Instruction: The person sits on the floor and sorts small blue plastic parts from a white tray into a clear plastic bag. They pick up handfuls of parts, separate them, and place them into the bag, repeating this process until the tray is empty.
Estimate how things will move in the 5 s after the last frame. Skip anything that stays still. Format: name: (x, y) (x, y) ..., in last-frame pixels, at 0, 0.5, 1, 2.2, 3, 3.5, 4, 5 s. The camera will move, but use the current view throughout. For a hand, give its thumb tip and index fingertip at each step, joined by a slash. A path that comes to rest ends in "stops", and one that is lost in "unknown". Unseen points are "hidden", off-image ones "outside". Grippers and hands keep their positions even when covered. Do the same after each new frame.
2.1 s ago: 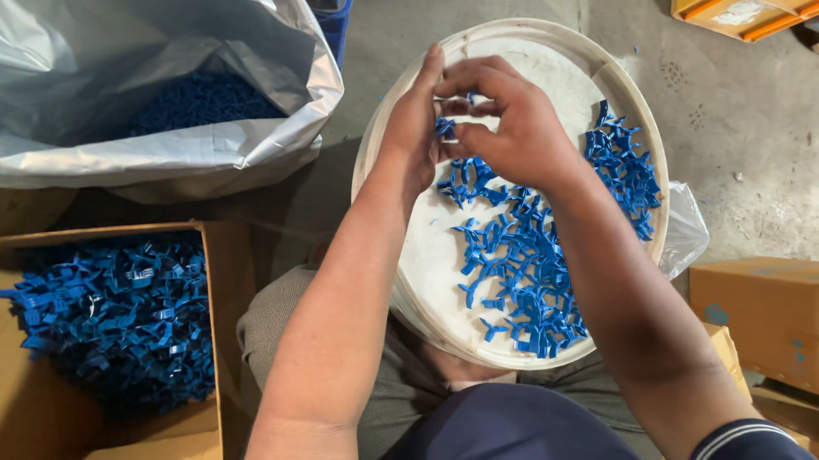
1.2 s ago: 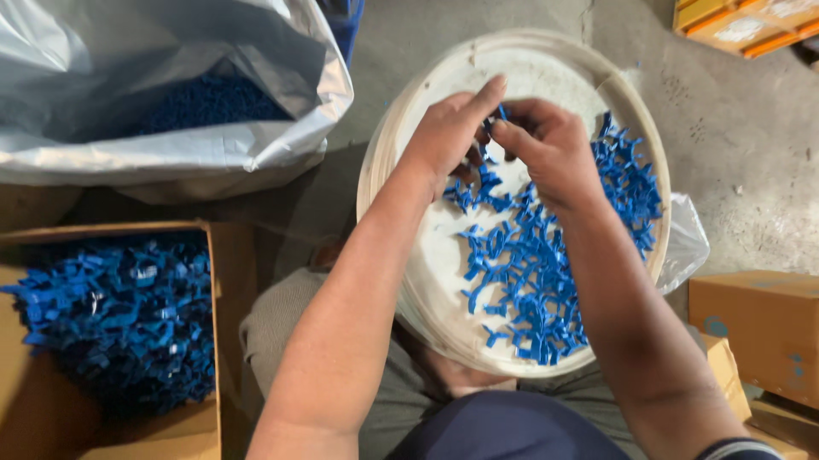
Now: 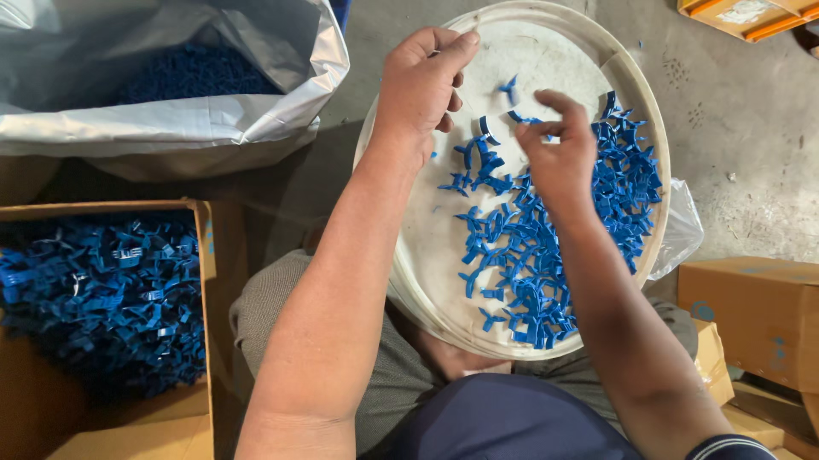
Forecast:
left hand: (474, 38)/(469, 56) (496, 71)/(484, 83) (523, 110)/(507, 116) (525, 85)/(512, 105) outside (447, 128)/(437, 77) (412, 179)/(389, 137) (403, 176)/(385, 146)
right hand: (521, 126)/(535, 101) (493, 169)/(496, 158) (502, 144)/(515, 104) (509, 138)/(507, 133) (460, 163)/(467, 134) (556, 206)/(579, 172) (534, 216)/(555, 168) (511, 206)/(509, 185)

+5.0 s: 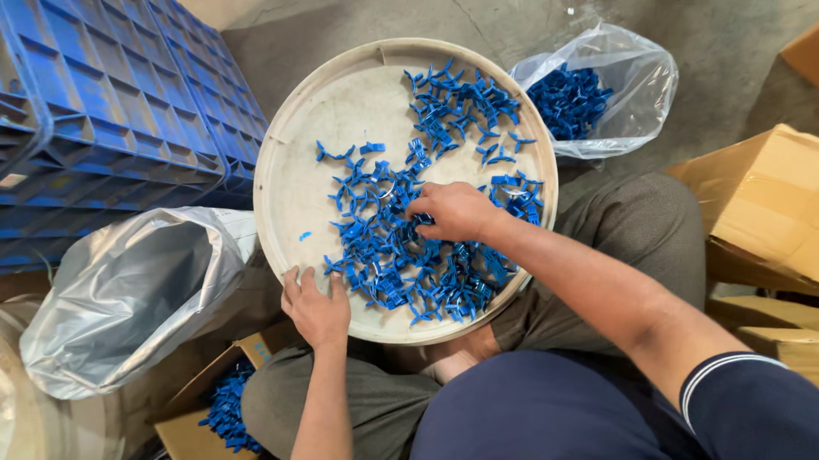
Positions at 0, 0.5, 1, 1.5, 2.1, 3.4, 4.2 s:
handful of blue plastic parts: (424, 217) (469, 170) hidden hidden hidden hidden hidden
handful of blue plastic parts: hidden hidden hidden hidden (422, 241) (500, 161) hidden
left hand: (336, 277)/(312, 270) (330, 285)/(302, 280) (326, 282)/(304, 276) (418, 309)/(363, 257) (430, 265)/(395, 234) (428, 305)/(386, 277) (423, 306)/(373, 279)
right hand: (422, 233)/(412, 218) (454, 150)/(453, 143) (578, 58)/(599, 37) (493, 274)/(453, 209) (440, 249)/(421, 216) (531, 123)/(495, 119) (549, 90)/(549, 83)

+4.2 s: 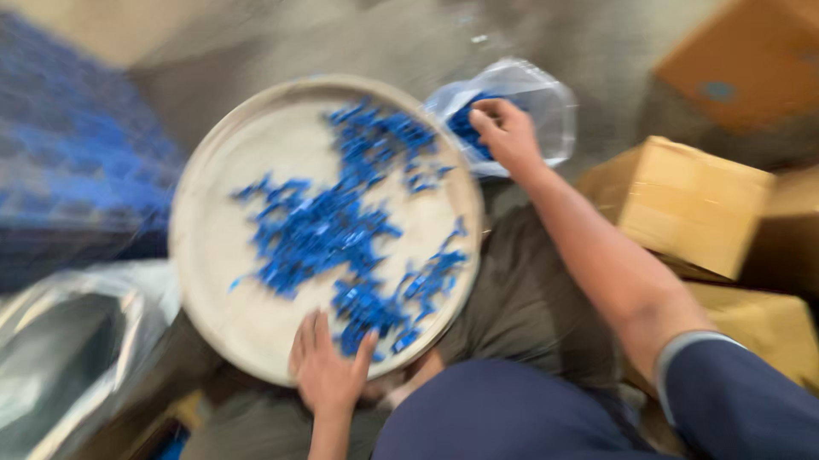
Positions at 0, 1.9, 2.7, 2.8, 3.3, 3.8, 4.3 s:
clear plastic bag: (508, 115) (492, 81) (481, 132) stops
left hand: (375, 329)/(324, 306) (241, 337)/(170, 330) (312, 312)/(237, 290) (329, 302)/(253, 271) (347, 282)/(316, 254) (307, 252)/(307, 239) (343, 291)/(299, 261)
right hand: (479, 112)/(480, 105) (544, 78)/(546, 95) (381, 226)/(376, 178) (363, 240)/(358, 190) (354, 300)/(321, 246) (325, 277)/(308, 240) (323, 222)/(318, 240)

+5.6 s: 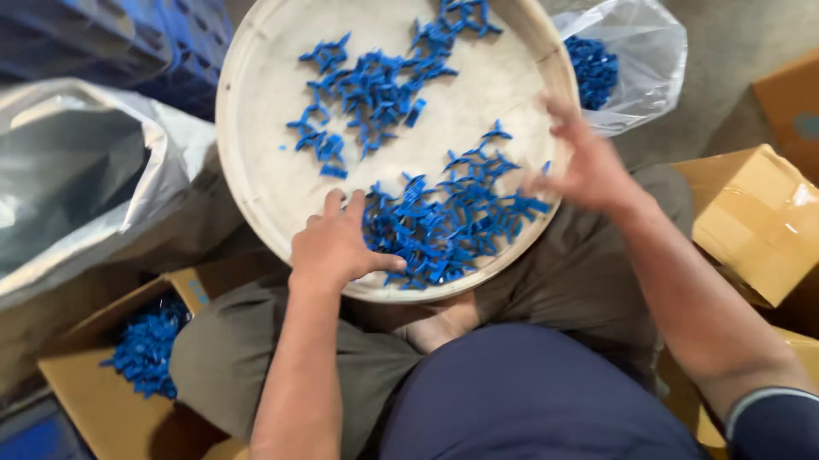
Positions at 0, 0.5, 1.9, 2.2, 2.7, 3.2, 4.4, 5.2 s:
handful of blue plastic parts: (429, 230) (415, 218) (465, 152) (578, 96) hidden hidden hidden hidden
handful of blue plastic parts: hidden hidden hidden hidden hidden (394, 122) (435, 160) hidden
left hand: (398, 268)/(353, 191) (394, 243)/(384, 170) (408, 186)/(378, 140) (376, 175)/(342, 137) (360, 167)/(315, 139) (399, 181)/(335, 118) (421, 186)/(384, 131) (375, 206)/(344, 171)
right hand: (525, 179)/(541, 101) (436, 265)/(412, 176) (491, 116)/(459, 112) (624, 59)/(588, 52) (610, 34)/(638, 12) (395, 78)/(419, 42) (453, 113)/(425, 127) (622, 30)/(603, 37)

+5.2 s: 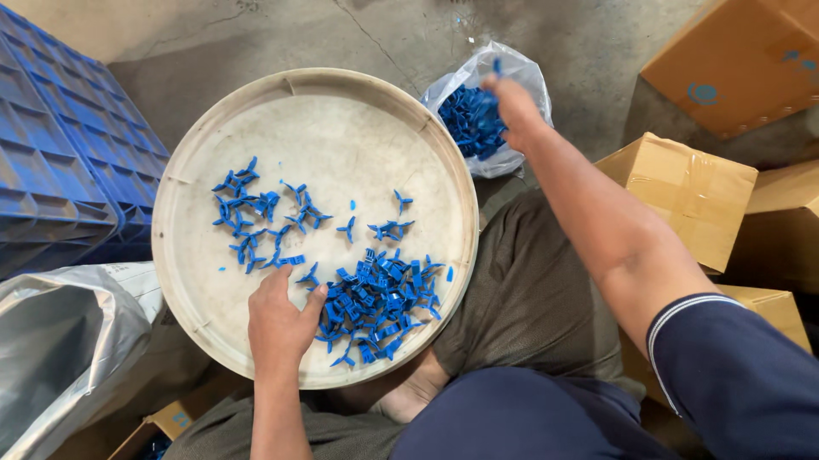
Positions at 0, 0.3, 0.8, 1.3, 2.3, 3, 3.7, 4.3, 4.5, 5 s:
handful of blue plastic parts: (379, 300) (379, 300) (338, 306) (336, 290) (432, 198) hidden hidden hidden hidden hidden
handful of blue plastic parts: hidden hidden hidden hidden (328, 265) (328, 265) (337, 283) (362, 288) (362, 282) (348, 278)
left hand: (324, 291)/(289, 269) (355, 301)/(306, 265) (371, 334)/(333, 274) (367, 278)/(348, 249) (320, 301)/(295, 271) (338, 300)/(289, 276) (349, 296)/(330, 269) (360, 284)/(351, 253) (353, 275)/(342, 246) (358, 276)/(345, 248)
right hand: (490, 78)/(481, 86) (487, 107)/(498, 91) (411, 324)/(374, 246) (383, 284)/(368, 237) (459, 158)/(435, 166) (482, 87)/(490, 77) (348, 303)/(335, 255) (388, 304)/(362, 262) (380, 290)/(365, 255) (359, 290)/(344, 251)

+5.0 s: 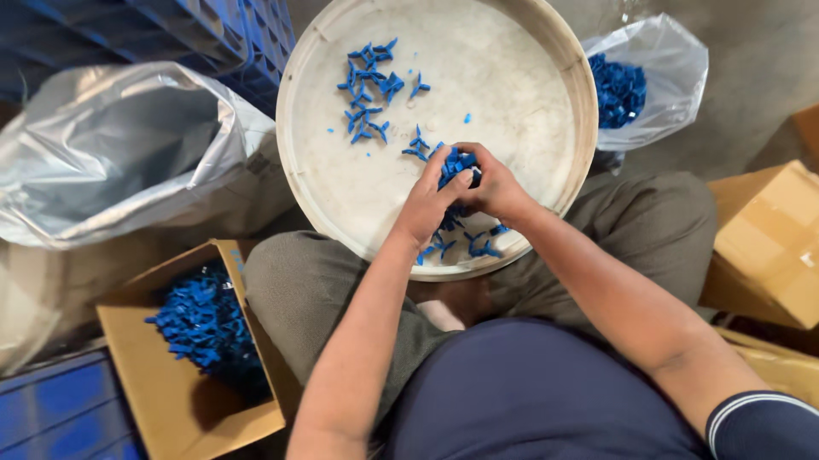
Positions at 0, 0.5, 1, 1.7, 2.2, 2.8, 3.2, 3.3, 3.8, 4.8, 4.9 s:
handful of blue plastic parts: (458, 169) (503, 147) hidden hidden hidden hidden hidden hidden hidden hidden hidden
handful of blue plastic parts: hidden (448, 192) (448, 192) (441, 175) (453, 188) (457, 194) (453, 179) (457, 170) (511, 161) hidden hidden
left hand: (465, 173)/(456, 147) (429, 250)/(380, 196) (450, 239)/(409, 187) (429, 209)/(413, 191) (465, 247)/(411, 176) (442, 209)/(438, 180) (438, 192)/(434, 159) (446, 183)/(442, 152) (540, 188)/(506, 127) (451, 228)/(405, 180) (447, 227)/(400, 180)
right hand: (455, 190)/(453, 151) (487, 157)/(488, 128) (601, 88)/(647, 24) (457, 217)/(457, 155) (418, 183)/(409, 138) (475, 217)/(446, 170) (457, 201)/(451, 153) (459, 195)/(455, 146) (518, 134)/(483, 134) (659, 44)/(641, 62) (664, 50)/(652, 60)

